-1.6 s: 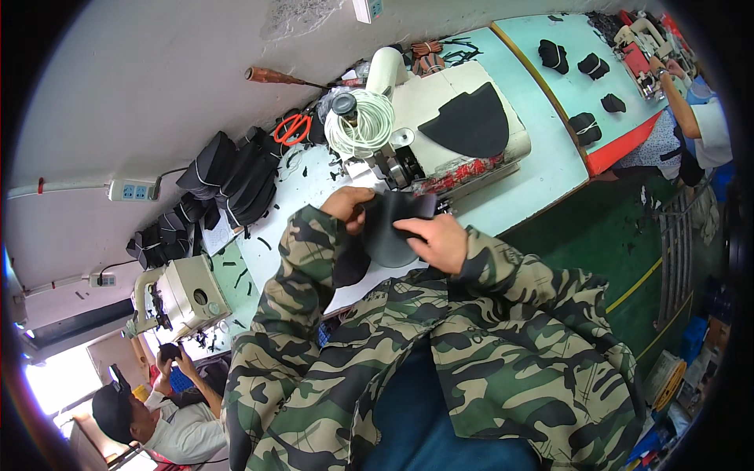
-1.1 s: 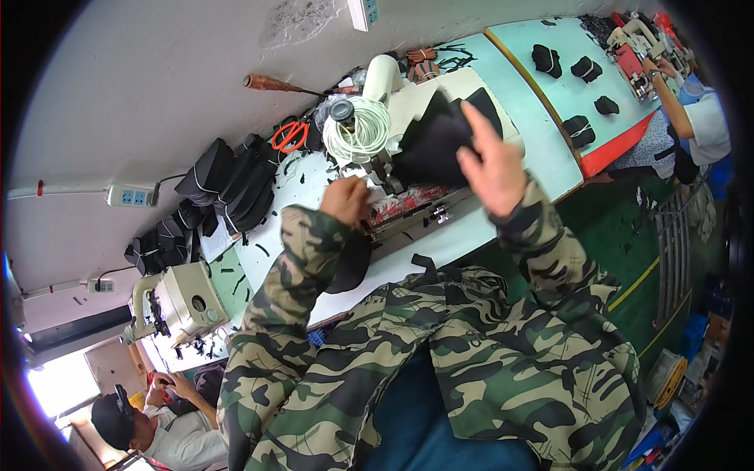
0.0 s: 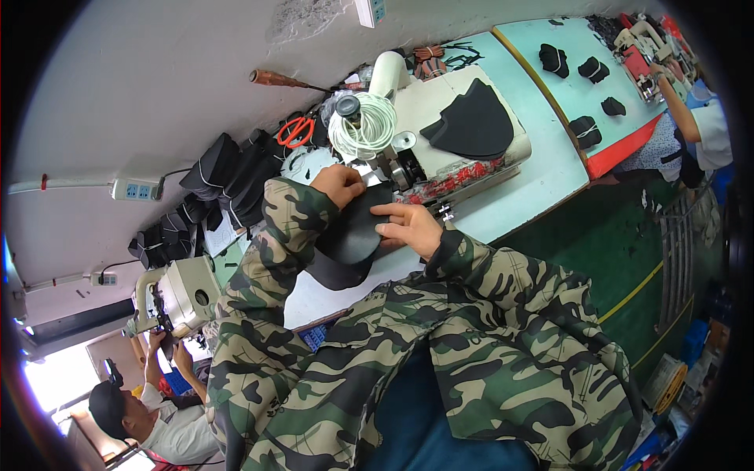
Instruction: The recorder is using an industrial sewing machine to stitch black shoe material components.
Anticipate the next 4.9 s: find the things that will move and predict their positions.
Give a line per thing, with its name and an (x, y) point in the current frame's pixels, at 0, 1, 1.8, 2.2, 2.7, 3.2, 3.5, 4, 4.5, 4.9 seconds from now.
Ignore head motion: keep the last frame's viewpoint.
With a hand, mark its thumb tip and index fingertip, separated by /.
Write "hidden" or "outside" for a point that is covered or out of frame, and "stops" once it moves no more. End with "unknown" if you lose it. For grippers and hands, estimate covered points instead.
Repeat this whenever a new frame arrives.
black shoe upper piece: (356, 227) (420, 202) (445, 133) (471, 122) (471, 122) (471, 122) (471, 122) (471, 122) hidden hidden
black shoe upper piece: (338, 274) (338, 274) (338, 274) (345, 251) (360, 240) (396, 217) (421, 185) (393, 218) (470, 118) (441, 128)
black shoe upper piece: hidden hidden hidden hidden (348, 263) (348, 263) (348, 263) (348, 263) (348, 263) (312, 262)
left hand: (361, 187)/(360, 187) (372, 198)/(381, 198) (357, 180)/(358, 185) (334, 242)/(327, 232) (360, 210)/(359, 210) (380, 187)/(375, 185) (381, 209)/(389, 211) (374, 180)/(377, 194) (341, 232)/(337, 215) (339, 246)/(334, 229)
right hand: (379, 230)/(373, 213) (438, 191)/(425, 180) (485, 140)/(481, 107) (463, 166)/(460, 148) (391, 233)/(384, 221) (416, 214)/(408, 204) (443, 180)/(432, 167) (403, 239)/(392, 216) (479, 153)/(473, 146) outside

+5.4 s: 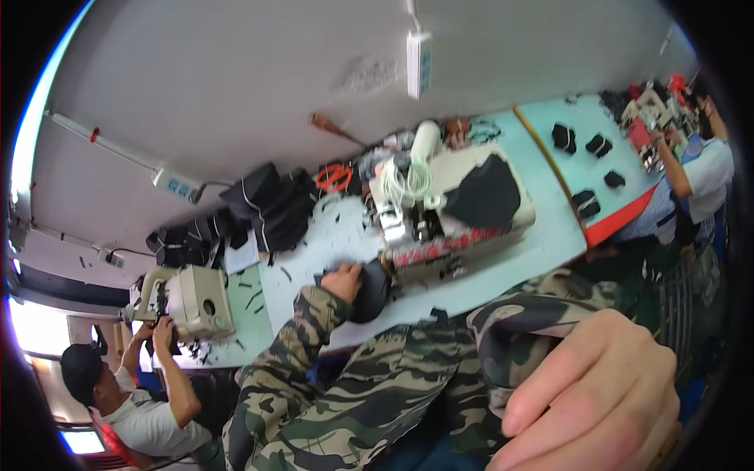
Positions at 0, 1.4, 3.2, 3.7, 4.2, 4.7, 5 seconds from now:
black shoe upper piece: (366, 290) (381, 274) (478, 185) (478, 192) (484, 184) stops
black shoe upper piece: hidden (359, 280) (359, 280) (359, 280) (359, 280) (363, 289) (406, 290)
left hand: (358, 283)/(357, 269) (386, 247)/(384, 246) (436, 416)/(480, 424) (372, 396)/(425, 403) (399, 281)/(399, 267) (358, 284)/(354, 267) (394, 272)/(392, 270)
right hand: (582, 469)/(552, 463) (404, 288)/(399, 271) (485, 220)/(481, 208) (485, 234)/(486, 223) (477, 219)/(477, 196) (436, 332)/(420, 311) (428, 292)/(418, 282)

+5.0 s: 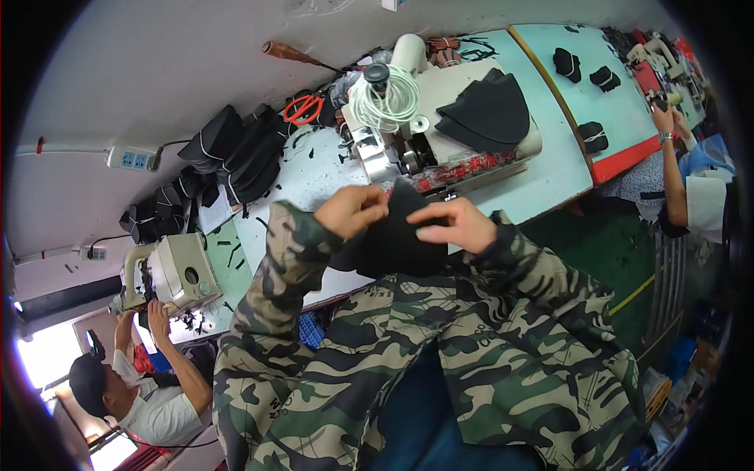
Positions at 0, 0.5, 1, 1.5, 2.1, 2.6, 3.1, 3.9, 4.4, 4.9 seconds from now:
black shoe upper piece: (398, 238) (362, 212) (424, 194) (398, 211) (512, 79) (497, 109) (497, 109) (497, 109) (497, 109) hidden
black shoe upper piece: hidden (361, 246) (361, 246) (361, 246) (361, 246) (384, 234) (368, 213) (415, 209) (446, 165) (501, 111)
left hand: (383, 214)/(381, 211) (372, 169)/(365, 168) (388, 171)/(382, 169) (379, 172)/(384, 185) (336, 224)/(328, 214) (363, 219)/(371, 215) (367, 176)/(365, 177) (379, 182)/(386, 193) (391, 167)/(387, 181) (342, 222)/(337, 211)
right hand: (424, 238)/(412, 224) (378, 206)/(369, 193) (444, 186)/(429, 173) (417, 232)/(401, 212) (528, 111)/(518, 92) (427, 241)/(413, 229) (386, 231)/(377, 211) (426, 229)/(413, 213) (471, 172)/(474, 119) (488, 152)/(482, 141)

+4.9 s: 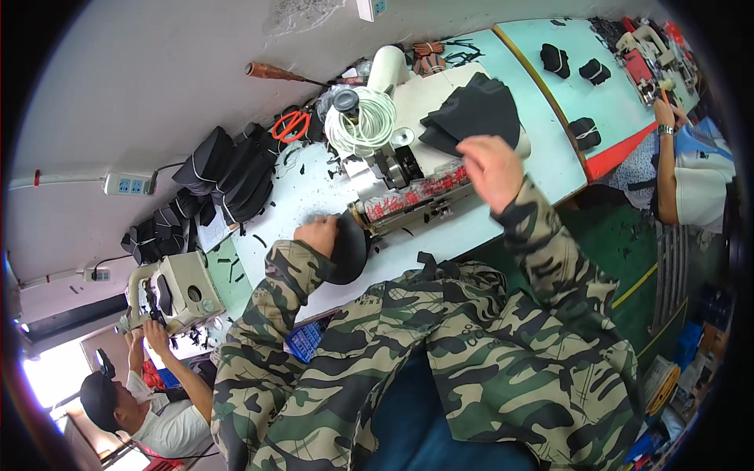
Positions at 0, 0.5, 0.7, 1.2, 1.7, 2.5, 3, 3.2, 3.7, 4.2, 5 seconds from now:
black shoe upper piece: (344, 248) (354, 237) (349, 227) (413, 207) (383, 232) (510, 88) (478, 120) (478, 120) (478, 120) (478, 120) hidden
black shoe upper piece: hidden (337, 271) (337, 271) (337, 271) (337, 271) (337, 271) (334, 270) (357, 254) (383, 220) (421, 202) (463, 123)
left hand: (336, 233)/(330, 222) (358, 203)/(354, 205) (355, 189)/(355, 189) (384, 182)/(380, 179) (365, 191)/(368, 207) (330, 228)/(322, 218) (330, 241)/(328, 233) (358, 221)/(360, 220) (376, 181)/(371, 179) (379, 216)/(384, 229) (340, 192)/(330, 191)
right hand: (471, 157)/(464, 146) (390, 231)/(384, 218) (381, 220)/(375, 206) (427, 194)/(418, 185) (409, 243)/(394, 227) (550, 97)/(548, 75) (436, 199)/(430, 185) (403, 242)/(392, 229) (409, 207)/(398, 200) (442, 192)/(428, 177) (505, 130)/(501, 101)

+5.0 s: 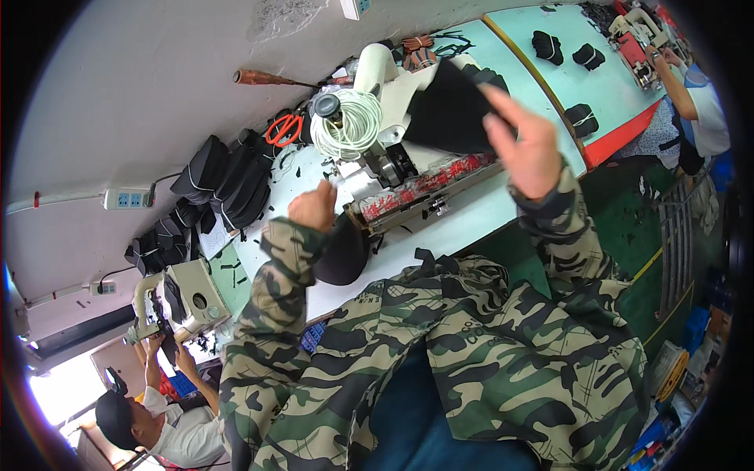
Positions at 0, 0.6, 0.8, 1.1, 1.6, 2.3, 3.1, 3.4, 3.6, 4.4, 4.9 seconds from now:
black shoe upper piece: (449, 113) (469, 110) (469, 110) (469, 110) (469, 110) (469, 110) (469, 110) (469, 110) hidden hidden hidden
black shoe upper piece: (341, 253) (339, 269) (364, 239) (348, 233) (392, 213) (411, 188) (373, 216) (419, 176) (479, 94) (482, 105) (482, 105)
black shoe upper piece: hidden hidden (345, 268) (345, 268) (345, 268) (345, 268) (345, 268) (345, 268) (345, 268) (337, 270) (357, 237)
left hand: (336, 193)/(326, 192) (346, 250)/(351, 247) (353, 215)/(355, 211) (352, 191)/(351, 190) (375, 183)/(368, 182) (366, 191)/(367, 192) (365, 176)/(367, 185) (371, 178)/(370, 195) (330, 207)/(321, 205) (347, 254)/(353, 247) (354, 195)/(353, 194)
right hand: (494, 118)/(487, 88) (418, 235)/(406, 225) (399, 228)/(388, 218) (380, 228)/(373, 213) (415, 197)/(404, 183) (432, 178)/(417, 167) (398, 235)/(385, 221) (447, 181)/(440, 127) (521, 107)/(512, 78) (449, 187)/(445, 167) (382, 233)/(374, 219)

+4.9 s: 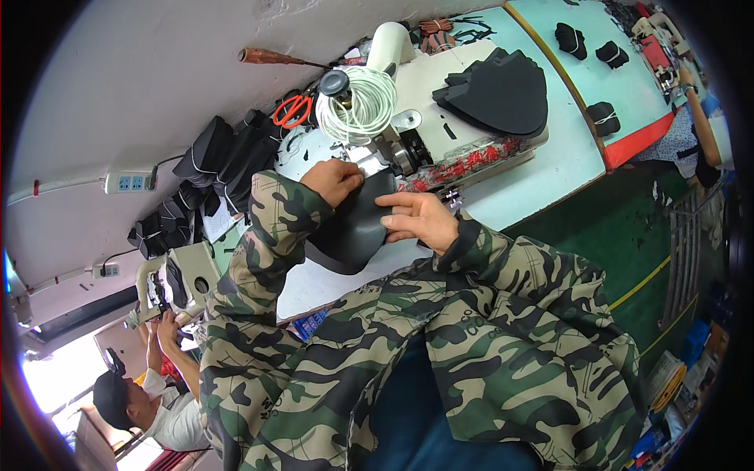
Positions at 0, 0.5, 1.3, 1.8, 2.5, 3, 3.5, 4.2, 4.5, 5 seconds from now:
black shoe upper piece: (356, 224) (420, 192) (373, 213) (534, 58) (494, 96) (494, 96) (494, 96) (494, 96) hidden hidden
black shoe upper piece: hidden (348, 250) (348, 250) (348, 250) (364, 228) (403, 200) (398, 218) (522, 59) (496, 94) (496, 94)
black shoe upper piece: hidden hidden hidden hidden (341, 254) (341, 254) (341, 254) (341, 254) (344, 238) (360, 229)
left hand: (359, 180)/(358, 178) (385, 171)/(380, 171) (366, 167)/(370, 178) (329, 219)/(326, 211) (353, 199)/(354, 197) (375, 174)/(369, 173) (365, 187)/(374, 201) (337, 195)/(333, 192) (332, 226)/(327, 215) (358, 196)/(357, 198)
right hand: (385, 220)/(377, 205) (431, 199)/(419, 183) (385, 240)/(372, 215) (566, 101)/(557, 67) (399, 223)/(389, 211) (428, 204)/(418, 188) (422, 235)/(408, 219) (543, 108)/(541, 69) (471, 155)/(471, 137) (392, 226)/(385, 213)

